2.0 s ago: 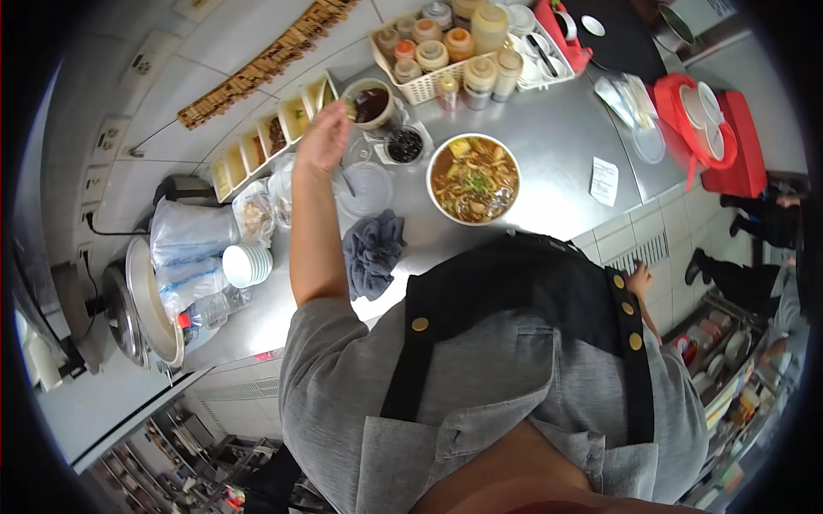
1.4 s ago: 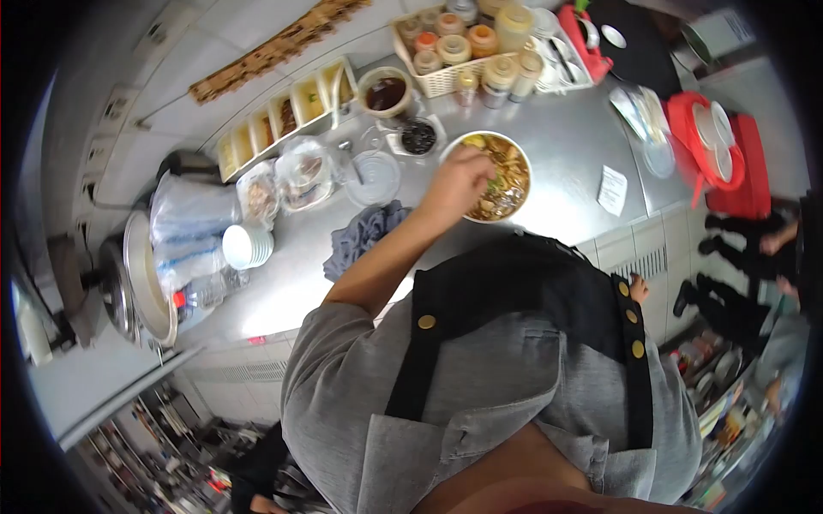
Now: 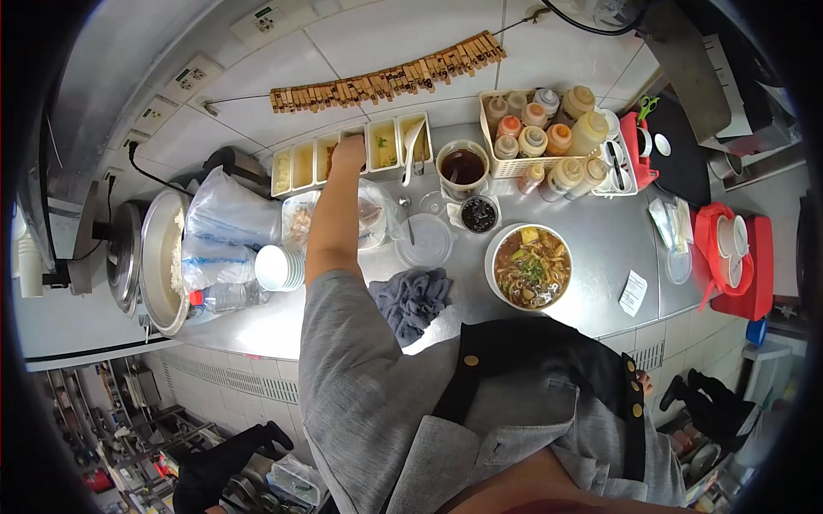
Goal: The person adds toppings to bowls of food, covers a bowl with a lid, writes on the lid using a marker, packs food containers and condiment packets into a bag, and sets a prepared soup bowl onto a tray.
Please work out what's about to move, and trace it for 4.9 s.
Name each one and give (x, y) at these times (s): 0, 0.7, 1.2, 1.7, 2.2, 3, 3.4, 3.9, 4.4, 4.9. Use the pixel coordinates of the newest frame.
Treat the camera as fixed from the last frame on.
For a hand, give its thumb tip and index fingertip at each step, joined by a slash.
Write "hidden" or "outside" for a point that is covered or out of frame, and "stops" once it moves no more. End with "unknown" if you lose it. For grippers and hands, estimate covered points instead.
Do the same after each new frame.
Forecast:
grey-blue cleaning cloth: (411, 302) (411, 302) (411, 302) (411, 302) (411, 302) (411, 302) (411, 302) (406, 312) (385, 310) (385, 310)
left hand: (359, 146)/(358, 145) (360, 150)/(362, 138) (357, 147)/(354, 138) (418, 160)/(421, 151) (549, 264)/(551, 260) (542, 265)/(547, 260) (547, 282)/(556, 265) (408, 329)/(407, 313) (477, 278)/(461, 261) (486, 251)/(507, 244)
right hand: (627, 379)/(638, 371) (629, 374)/(638, 367) (625, 377)/(636, 370) (634, 364)/(643, 353) (649, 348)/(656, 338) (667, 342)/(673, 333) (685, 317)/(690, 307) (664, 281)/(667, 270) (591, 270)/(588, 258) (586, 236)/(555, 247)

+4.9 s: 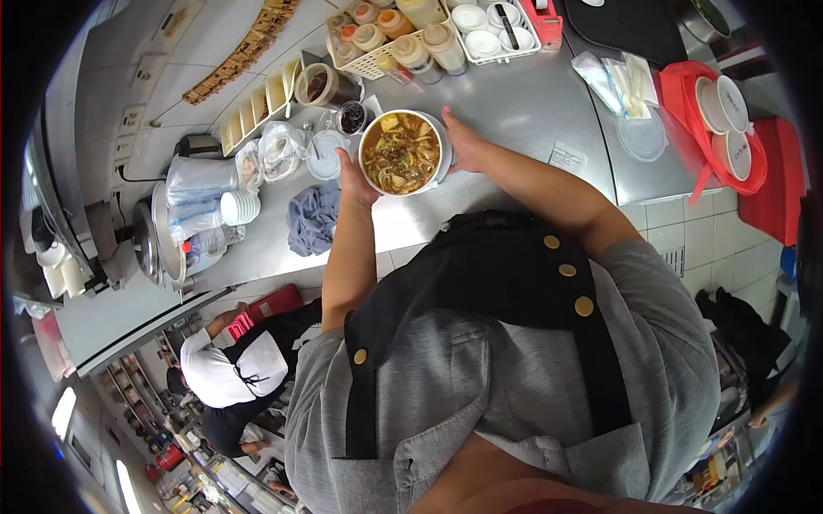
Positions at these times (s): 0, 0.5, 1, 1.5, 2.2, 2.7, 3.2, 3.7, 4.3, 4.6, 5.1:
white bowl of noodle soup: (401, 153) (402, 151) (438, 145) (597, 83) outside outside outside hidden hidden hidden hidden
white printed order ticket: hidden hidden hidden hidden hidden hidden hidden hidden (447, 25) (508, 131) (505, 131)
left hand: (337, 149)/(374, 137) (340, 145)/(379, 138) (371, 117)/(416, 114) (538, 19)/(577, 44) outside outside (532, 1)/outside unknown
right hand: (444, 107)/(426, 127) (435, 116)/(435, 126) (496, 117)/(489, 124) (652, 80)/(620, 89) outside outside outside unknown

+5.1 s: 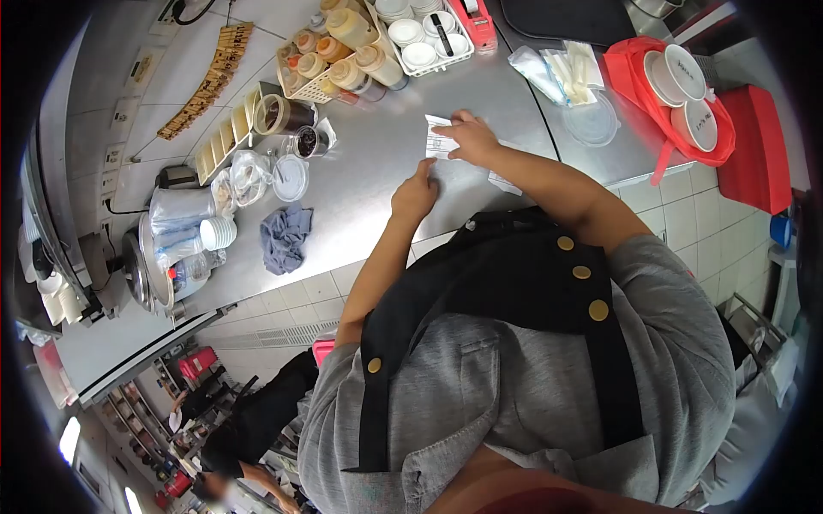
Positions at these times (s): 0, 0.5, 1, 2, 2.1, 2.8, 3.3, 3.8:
left hand: (429, 185)/(427, 158) (441, 176)/(443, 149) (399, 131)/(383, 118) unknown
right hand: (454, 159)/(436, 130) (456, 159)/(438, 123) (460, 154)/(434, 113) (630, 89)/(628, 32) (639, 91)/(638, 39) (656, 101)/(655, 59) (597, 70)/(605, 62) (578, 60)/(583, 63)

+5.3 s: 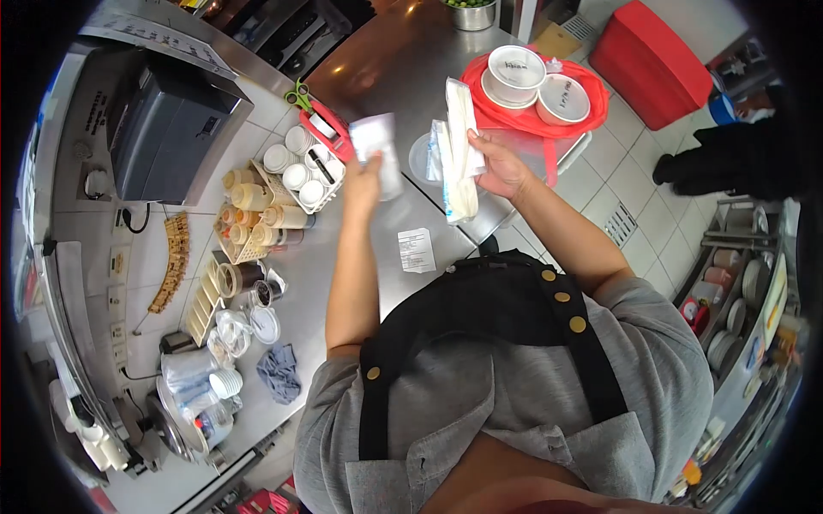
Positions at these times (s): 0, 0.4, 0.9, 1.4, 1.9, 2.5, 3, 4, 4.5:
bunch of wrapped cutlery and napkin packets: (453, 152) (465, 171) (497, 78) (577, 17) (565, 29) (551, 43) hidden hidden hidden
large clear plastic lid: hidden hidden hidden (455, 140) (455, 140) (445, 139) (418, 164) (386, 192) (393, 188)
small clear plastic lid: (465, 173) (465, 173) (465, 173) (465, 173) (465, 173) (465, 173) (463, 166) (454, 154) (454, 154)
left hand: (374, 149)/(371, 147) (453, 194)/(447, 169) (510, 87)/(491, 69) (578, 29)/(573, 16) (551, 57)/(552, 57) (448, 138)/(447, 109) (419, 172)/(391, 148) (316, 344)/(303, 342) (351, 288)/(335, 283)
right hand: (470, 132)/(451, 132) (502, 148)/(486, 143) (544, 105)/(543, 101) (577, 65)/(569, 54) (580, 60)/(564, 45) (539, 117)/(531, 113) (492, 175)/(487, 170) (430, 240)/(414, 230) (418, 200)/(412, 197)

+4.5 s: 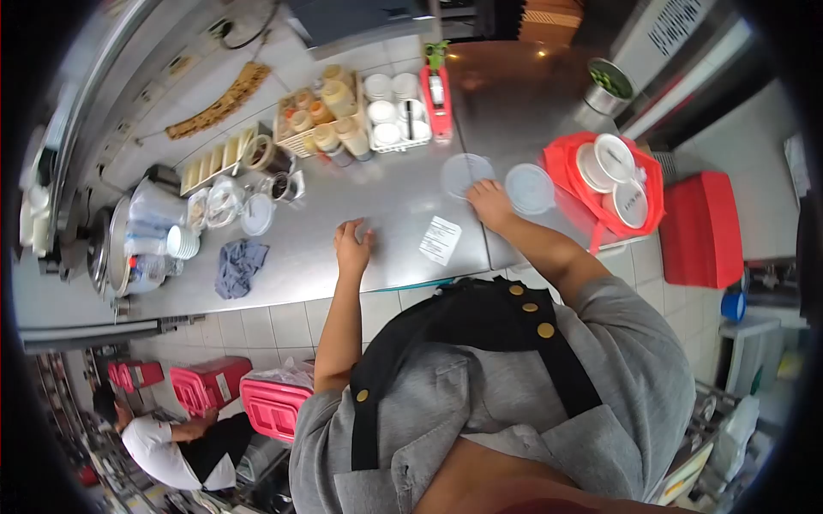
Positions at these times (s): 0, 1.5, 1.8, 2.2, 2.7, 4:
left hand: (369, 233)/(358, 219) (110, 26)/(111, 22) (115, 19)/(116, 15) (131, 5)/outside (87, 150)/(93, 132) (246, 233)/(247, 232)
right hand: (474, 202)/(471, 196) (511, 222)/(528, 206) (508, 228)/(523, 215) (514, 230)/(526, 217) (502, 217)/(512, 201) (470, 246)/(468, 225)

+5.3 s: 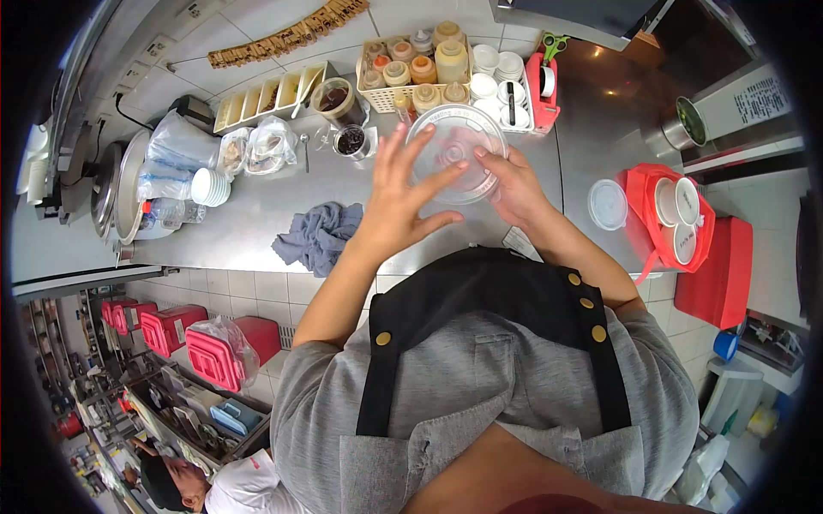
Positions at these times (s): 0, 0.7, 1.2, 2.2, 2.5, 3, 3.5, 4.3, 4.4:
grey-blue cleaning cloth: (318, 236) (318, 236) (318, 236) (318, 236) (318, 236) (377, 229) (499, 179) (470, 187) (470, 187)
small white paper receipt: (519, 243) (519, 243) (519, 243) (519, 243) (519, 243) (519, 243) (519, 243) (519, 243) (527, 263)
large clear plastic lid: (457, 154) (499, 119) (449, 155) hidden hidden hidden hidden hidden hidden
left hand: (458, 207)/(459, 174) (416, 193)/(399, 182) (441, 210)/(463, 192) unknown
right hand: (480, 148)/(462, 137) (521, 159)/(507, 140) (495, 132)/(457, 125) (608, 156)/(581, 139) (650, 205)/(637, 191) (653, 214)/(646, 206) (642, 232)/(636, 226) (569, 248)/(562, 254) (537, 273)/(528, 267)

